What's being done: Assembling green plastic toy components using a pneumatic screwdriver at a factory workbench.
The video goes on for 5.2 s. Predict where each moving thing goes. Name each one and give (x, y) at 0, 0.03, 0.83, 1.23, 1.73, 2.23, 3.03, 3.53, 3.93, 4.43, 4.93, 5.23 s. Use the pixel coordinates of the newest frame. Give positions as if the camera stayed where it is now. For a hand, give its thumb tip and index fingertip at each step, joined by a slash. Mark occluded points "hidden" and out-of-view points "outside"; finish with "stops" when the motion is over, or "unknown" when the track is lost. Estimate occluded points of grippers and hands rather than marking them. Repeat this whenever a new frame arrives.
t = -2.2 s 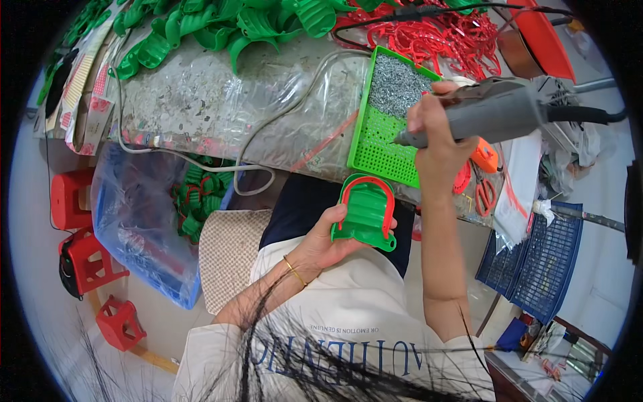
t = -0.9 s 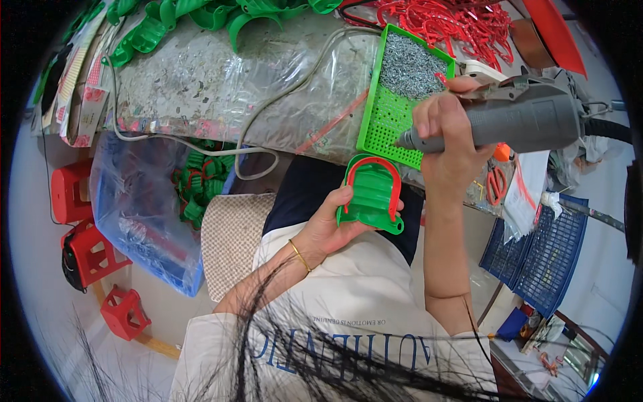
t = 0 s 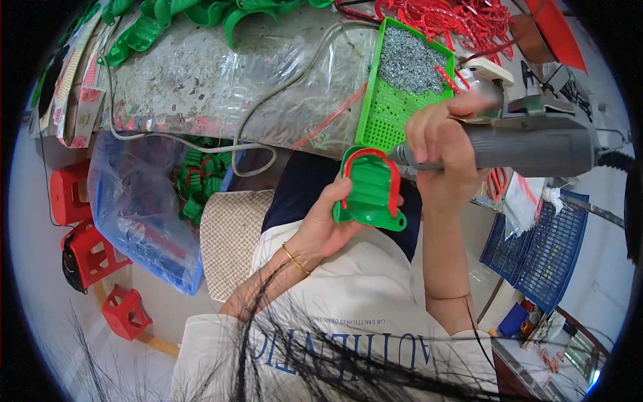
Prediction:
gray powered screwdriver: (504, 145) (508, 143) (456, 83) (456, 84) (469, 88) (496, 179) (495, 218) (471, 79) (451, 72) (451, 73) (490, 145) (480, 155)
green toy jaw with red teeth: (370, 189) (367, 187) (366, 187) (364, 185) (364, 186) (359, 183) (358, 190) (357, 185) (357, 184) (353, 184) (361, 184) (360, 194)
left hand: (351, 183)/(381, 165) (349, 179)/(380, 166) (344, 171)/(383, 173) (342, 170)/(381, 171) (342, 171)/(381, 171) (334, 172)/(372, 166) (327, 172)/(369, 168) (329, 168)/(371, 166) (327, 166)/(370, 166) (323, 165)/(368, 164) (332, 160)/(374, 158) (337, 165)/(374, 158)
right hand: (441, 121)/(446, 97) (448, 117)/(453, 91) (399, 73)/(407, 63) (399, 73)/(406, 63) (414, 71)/(420, 58) (434, 163)/(442, 136) (427, 196)/(441, 166) (415, 66)/(423, 53) (396, 64)/(404, 54) (396, 65)/(403, 56) (406, 128)/(413, 92) (379, 150)/(387, 115)

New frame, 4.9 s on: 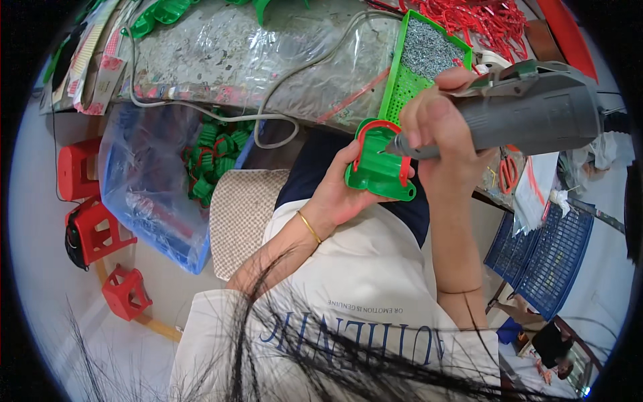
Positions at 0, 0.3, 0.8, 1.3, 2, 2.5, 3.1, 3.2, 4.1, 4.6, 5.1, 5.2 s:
gray powered screwdriver: (504, 119) (496, 127) (492, 140) (555, 135) (516, 24) stops
green toy jaw with red teeth: (380, 161) (378, 171) (377, 180) (363, 182) hidden hidden hidden hidden hidden hidden hidden hidden
green plastic toy jaw: hidden hidden hidden hidden hidden hidden outside outside outside outside (295, 22) (357, 82)
red U-shaped teeth strip: (465, 72) (465, 72) (465, 72) (465, 72) (465, 72) (473, 87) (544, 163) (548, 153) (525, 91) (582, 267) (599, 212) (553, 175)
left hand: (354, 135)/(393, 138) (359, 140)/(392, 139) (362, 144)/(394, 144) (351, 149)/(377, 148) (192, 165)/(196, 163) (239, 87)/(242, 66) (278, 21)/outside (275, 18)/outside (279, 9)/outside outside (252, 24)/(230, 11) (311, 66)/(286, 37)
right hand: (431, 96)/(437, 67) (407, 115)/(414, 85) (398, 130)/(409, 104) (457, 165)/(458, 93) (509, 79)/(508, 68) (478, 103)/(478, 95) (542, 176)/(544, 172) (548, 169)/(552, 164) (533, 93)/(538, 83) (585, 255)/(585, 247) (602, 196)/(600, 185) (559, 151)/(555, 140)

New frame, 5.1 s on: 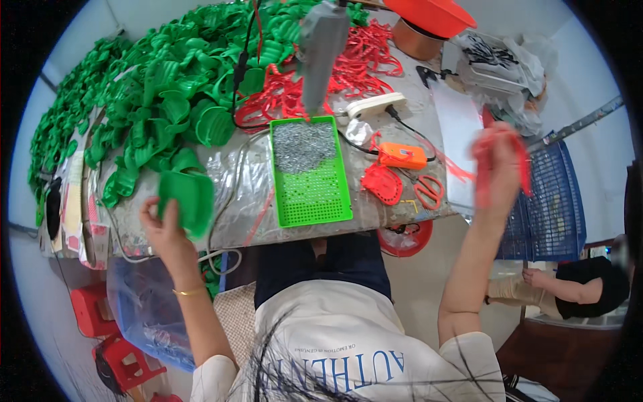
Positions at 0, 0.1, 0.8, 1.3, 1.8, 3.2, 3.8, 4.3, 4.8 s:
gray powered screwdriver: (321, 52) (321, 52) (321, 52) (321, 52) (321, 52) (321, 52) (321, 52) (321, 52) (297, 85)
green plastic toy jaw: (186, 201) (227, 227) (321, 255) (311, 245) (308, 252) (282, 251) (285, 251) (278, 263) (300, 263)
red U-shaped teeth strip: (504, 159) (414, 183) (332, 233) (315, 228) (308, 233) (308, 233) (296, 234) (286, 249) (308, 247)
left hand: (170, 203)/(155, 197) (210, 220)/(190, 206) (315, 240)/(312, 220) (305, 240)/(298, 219) (280, 244)/(309, 229) (286, 270)/(278, 217) (299, 262)/(279, 219) (261, 262)/(287, 226) (284, 258)/(321, 236)
right hand: (500, 141)/(494, 132) (405, 159)/(401, 151) (319, 220)/(316, 210) (344, 231)/(342, 217) (331, 222)/(332, 216) (315, 225)/(316, 223) (314, 227)/(317, 225) (324, 218)/(326, 188) (312, 87)/(303, 62)

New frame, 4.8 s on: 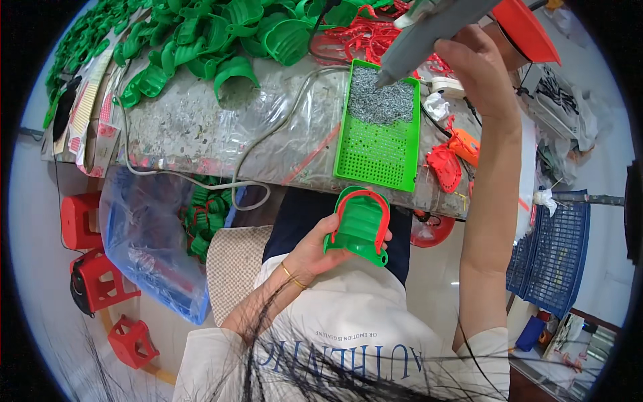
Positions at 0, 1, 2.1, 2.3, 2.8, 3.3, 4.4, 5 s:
gray powered screwdriver: (430, 34) (409, 100) (407, 104) (430, 104) (439, 137) (443, 150) (428, 104) (403, 99)
green plastic toy jaw: (359, 225) (352, 217) (348, 214) (348, 213) (345, 214) stops
red U-shaped teeth strip: (363, 209) (354, 203) (350, 200) stops
left hand: (338, 213)/(377, 201) (330, 201)/(371, 204) (325, 199)/(369, 203) (324, 197)/(366, 200) stops
right hand: (448, 45)/(436, 18) (370, 93)/(374, 87) (367, 98)/(372, 95) (383, 94)/(387, 85) (386, 122)/(386, 112) (384, 134)/(386, 124) (374, 96)/(383, 84) (363, 94)/(368, 91)

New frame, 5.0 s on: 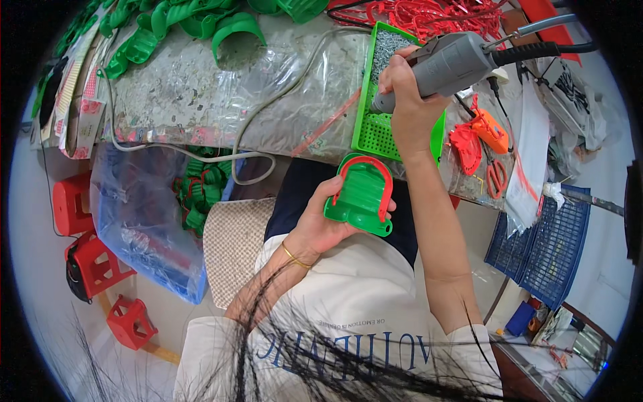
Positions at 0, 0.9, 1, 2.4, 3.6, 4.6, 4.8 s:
gray powered screwdriver: (439, 70) (439, 68) (438, 69) (512, 146) (481, 74) (437, 62) (460, 67)
green plastic toy jaw: (361, 195) (359, 198) (359, 197) (347, 162) (328, 151) (322, 151) (322, 151)
red U-shaped teeth strip: (365, 179) (364, 182) (364, 181) (347, 141) (327, 134) (321, 133) (320, 134)
left hand: (339, 173)/(382, 180) (338, 177)/(379, 179) (338, 177)/(380, 179) (318, 149)/(353, 120) (291, 136)/(342, 128) (283, 136)/(338, 132) (283, 136)/(338, 132)
right hand: (394, 59)/(400, 56) (391, 60)/(395, 57) (391, 60)/(395, 57) (449, 117)/(447, 91) (432, 56)/(438, 47) (391, 52)/(397, 49) (413, 46)/(418, 40)

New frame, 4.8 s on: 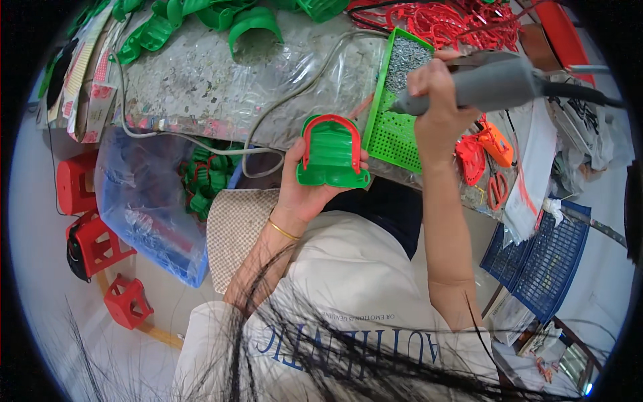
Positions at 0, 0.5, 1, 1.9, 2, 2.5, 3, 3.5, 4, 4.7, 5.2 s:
gray powered screwdriver: (474, 87) (467, 165) (447, 162) (585, 186) (565, 116) (556, 73) (566, 60) stops
green plastic toy jaw: (333, 152) (348, 169) (350, 177) (255, 179) (211, 192) hidden hidden hidden hidden hidden hidden
red U-shaped teeth strip: (333, 135) (338, 141) (340, 148) (254, 160) (209, 175) hidden hidden hidden hidden hidden hidden
green plastic toy jaw: (254, 31) (254, 31) (254, 31) (254, 31) (254, 31) (254, 31) (251, 24) (265, 109) (307, 141) (361, 176) (402, 200)
red U-shaped teeth strip: hidden hidden hidden hidden hidden hidden hidden hidden (516, 56) (482, 193) (414, 191)
left hand: (297, 134)/(350, 134) (317, 145)/(358, 136) (324, 148)/(362, 141) (210, 177)/(264, 143) (178, 196)/(217, 160) (191, 175)/(186, 166) (247, 40)/(257, 16) (263, 128)/(260, 105) (285, 169)/(312, 143) (322, 166)/(375, 145) (374, 192)/(402, 180)
right hand: (430, 62)/(436, 55) (386, 124)/(386, 95) (368, 130)/(371, 106) (470, 111)/(549, 122) (511, 66)/(526, 54) (522, 84)/(520, 61) (548, 89)/(539, 72) (447, 47)/(453, 41) (502, 46)/(505, 48) (500, 198)/(497, 185) (438, 197)/(442, 184)

